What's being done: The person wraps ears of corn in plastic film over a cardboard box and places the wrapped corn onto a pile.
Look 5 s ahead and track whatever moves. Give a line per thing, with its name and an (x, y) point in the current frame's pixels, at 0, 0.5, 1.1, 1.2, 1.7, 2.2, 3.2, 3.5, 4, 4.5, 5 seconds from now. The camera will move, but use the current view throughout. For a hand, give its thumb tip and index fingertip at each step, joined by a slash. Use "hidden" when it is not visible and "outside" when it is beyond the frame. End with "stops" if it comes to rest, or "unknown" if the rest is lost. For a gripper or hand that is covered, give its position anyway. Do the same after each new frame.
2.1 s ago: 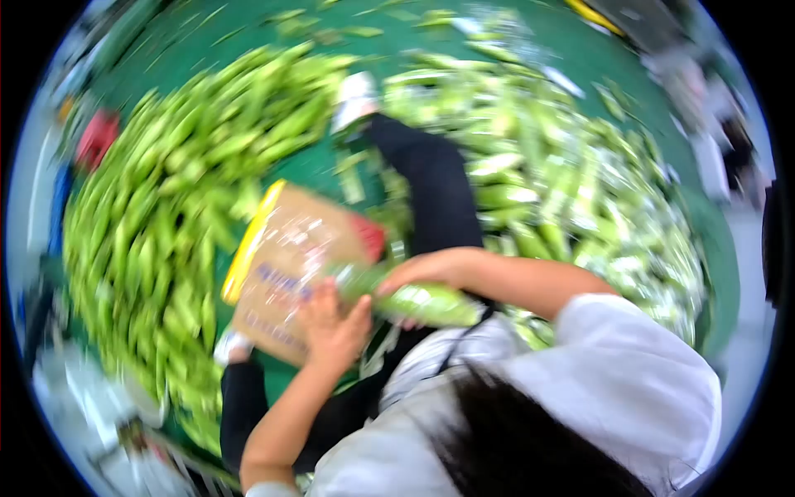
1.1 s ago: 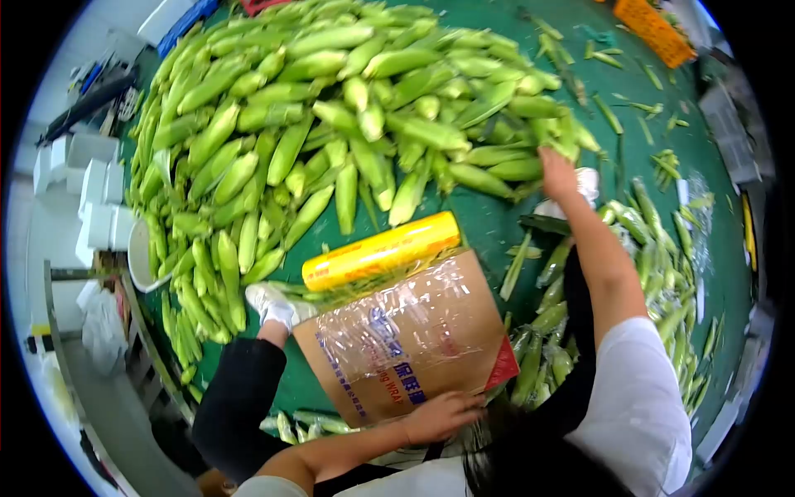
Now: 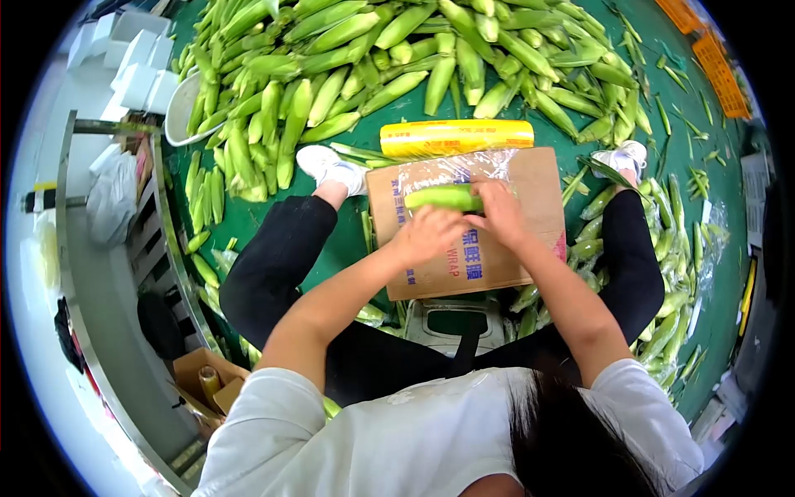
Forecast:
green ear of corn: (447, 199) (466, 210) (468, 177) (467, 190) (518, 370) (565, 397) hidden hidden hidden hidden hidden
green ear of corn: (555, 113) (555, 113) (555, 113) (555, 113) (555, 113) (555, 113) (550, 114) (560, 156) (474, 213) (465, 229) (466, 199)
left hand: (451, 238)/(469, 223) (417, 235)/(418, 230) (421, 125)/(416, 103) (461, 129)/(468, 113) (491, 247)/(511, 228) (545, 370)/(573, 355) (513, 193)/(530, 179) (526, 162)/(550, 129) (463, 229)/(477, 198) (421, 255)/(421, 251) (432, 149)/(415, 119)
right hand: (469, 207)/(474, 189) (492, 226)/(479, 199) (451, 192)/(453, 167) (454, 208)/(453, 180) (513, 378)/(490, 373) (560, 415)/(556, 385) (554, 126)/(565, 125) (581, 202)/(584, 184) (502, 230)/(512, 225) (492, 240)/(473, 218) (466, 174)/(469, 161)

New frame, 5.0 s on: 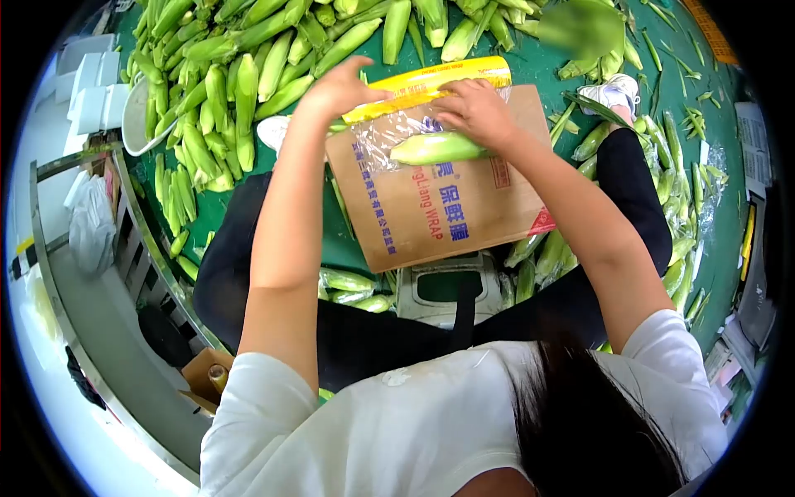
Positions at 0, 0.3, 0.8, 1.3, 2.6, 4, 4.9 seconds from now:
cardboard box: (441, 179) (441, 179) (454, 169) (450, 176) (450, 176) (450, 176) (468, 181)
green ear of corn: (441, 149) (452, 159) (535, 372) (571, 341) hidden hidden hidden
green ear of corn: (580, 65) (580, 65) (580, 65) hidden (508, 89) (440, 157) (577, 287)
left hand: (391, 98)/(369, 67) (471, 121)/(492, 104) (485, 204)/(509, 182) (545, 310)/(562, 304) (536, 87)/(516, 66) (425, 93)/(413, 75) (491, 281)/(510, 248)
right hand: (437, 121)/(439, 105) (446, 187)/(445, 155) (525, 398)/(504, 364) (566, 369)/(589, 327) (559, 158)/(569, 153) (446, 110)/(456, 98) (581, 274)/(551, 267)

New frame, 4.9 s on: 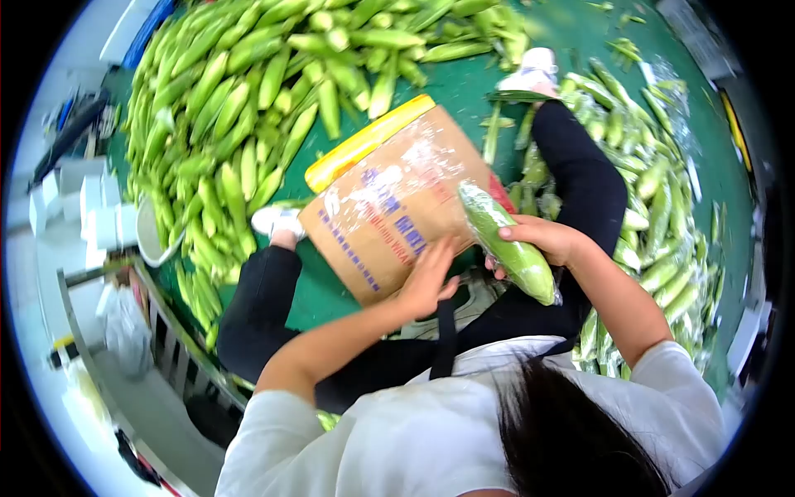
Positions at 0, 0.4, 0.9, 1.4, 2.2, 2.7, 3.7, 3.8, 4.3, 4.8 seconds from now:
cardboard box: (400, 205) (490, 234) (407, 204) (406, 214) (406, 214) (406, 214) (406, 214) (406, 214) (406, 214) (403, 203)
green ear of corn: (509, 246) (539, 322) hidden hidden hidden hidden hidden hidden hidden hidden
green ear of corn: hidden hidden (520, 28) (506, 33) (392, 212) (366, 171) (387, 228) (382, 223) (384, 191) (500, 259)
left hand: (455, 279)/(459, 245) (501, 320)/(521, 304) (482, 276)/(498, 262) (460, 158)/(471, 139) (407, 232)/(406, 203) (380, 191)/(363, 158) (376, 234)/(374, 226) (377, 217)/(373, 205) (402, 160)/(408, 147) (445, 271)/(455, 234)
right hand: (499, 231)/(483, 241) (548, 352)/(551, 300) (633, 125)/(639, 105) (505, 40)/(508, 46) (448, 184)/(444, 170) (442, 183)/(450, 184) (425, 221)/(400, 214) (404, 209)/(393, 194) (396, 211)/(370, 194) (495, 260)/(476, 263)

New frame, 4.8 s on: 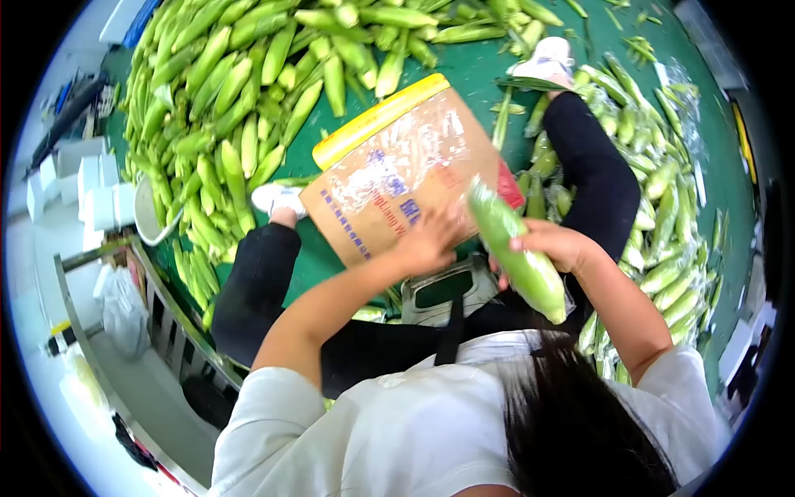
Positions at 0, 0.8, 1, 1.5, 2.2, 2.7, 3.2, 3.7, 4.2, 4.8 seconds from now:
green ear of corn: (515, 252) (679, 341) hidden hidden hidden hidden hidden hidden hidden hidden
green ear of corn: hidden hidden hidden outside (391, 160) (364, 164) (405, 203) (378, 155) (471, 324) (541, 309)
left hand: (449, 256)/(461, 219) (497, 166)/(499, 147) (461, 217)/(469, 188) (425, 130)/(426, 101) (379, 184)/(380, 146) (356, 203)/(346, 192) (371, 209)/(368, 204) (356, 113)/(360, 98) (435, 181)/(440, 159) (504, 308)/(530, 280)
right hand: (507, 251)/(485, 253) (655, 347)/(672, 361) (679, 175)/(697, 166) (487, 7)/outside (429, 134)/(434, 130) (388, 174)/(366, 147) (428, 205)/(402, 190) (380, 169)/(368, 144) (466, 344)/(448, 331) (560, 338)/(563, 289)

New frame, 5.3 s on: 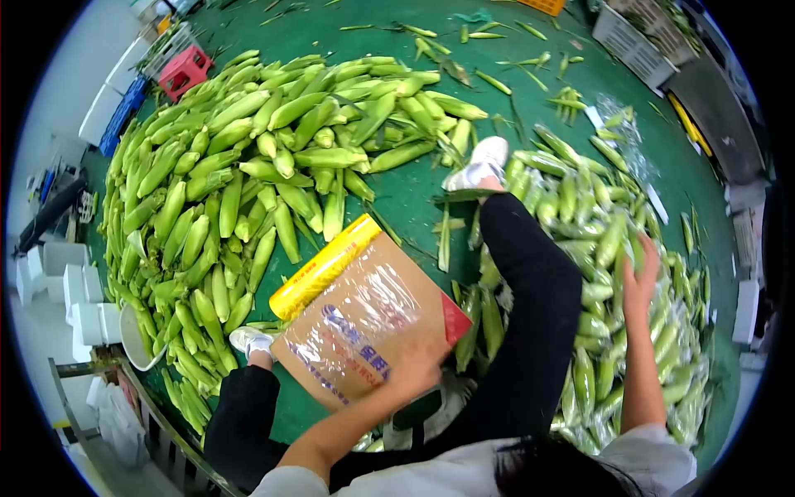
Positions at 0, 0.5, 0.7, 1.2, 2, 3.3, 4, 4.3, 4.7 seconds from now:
green ear of corn: (460, 139) (445, 104) (454, 109) (337, 314) (337, 328) hidden hidden hidden hidden
green ear of corn: hidden hidden hidden hidden (455, 144) (455, 144) (479, 186) outside hidden
left hand: (434, 368)/(444, 341) (415, 310)/(418, 292) (397, 299)/(402, 281) (323, 337)/(312, 318) (341, 337)/(324, 298) (421, 344)/(421, 316) (411, 351)/(408, 326) (412, 351)/(407, 324) (421, 362)/(425, 340)
right hand: (627, 260)/(639, 237) (454, 120)/(471, 105) (465, 126)/(479, 123) (402, 313)/(418, 302) (367, 337)/(355, 309) (453, 124)/(459, 123) (479, 174)/(474, 180) outside (418, 128)/(432, 128)

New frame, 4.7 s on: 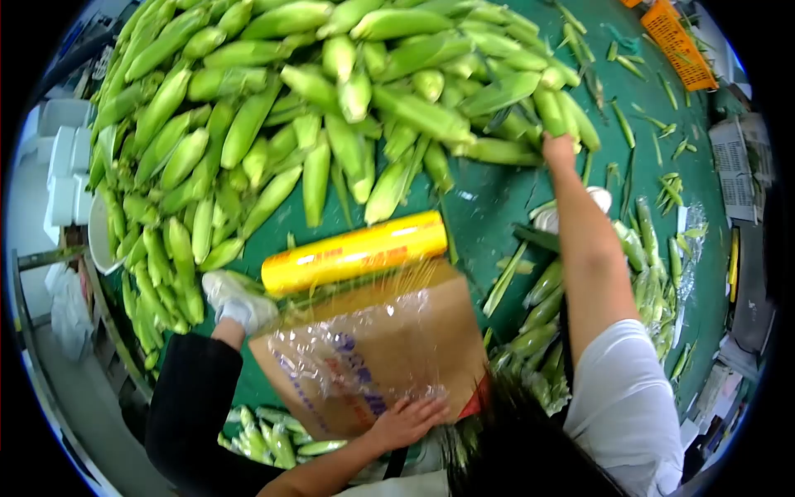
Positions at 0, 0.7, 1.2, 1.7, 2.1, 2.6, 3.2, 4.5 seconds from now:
green ear of corn: (550, 114) (363, 400) (361, 359) (331, 366) (347, 399) (358, 358) outside hidden
left hand: (426, 424)/(443, 409) (356, 441)/(328, 398) (355, 376)/(359, 343) (317, 391)/(317, 388) (317, 373)/(309, 357) (352, 334)/(367, 311) (417, 410)/(434, 395) (476, 450)/(485, 442)
right hand: (541, 130)/(553, 138) (444, 380)/(454, 382) (441, 392)/(441, 390) (360, 376)/(331, 364) (371, 406)/(353, 387) (346, 378)/(322, 354) outside (541, 147)/(549, 134)

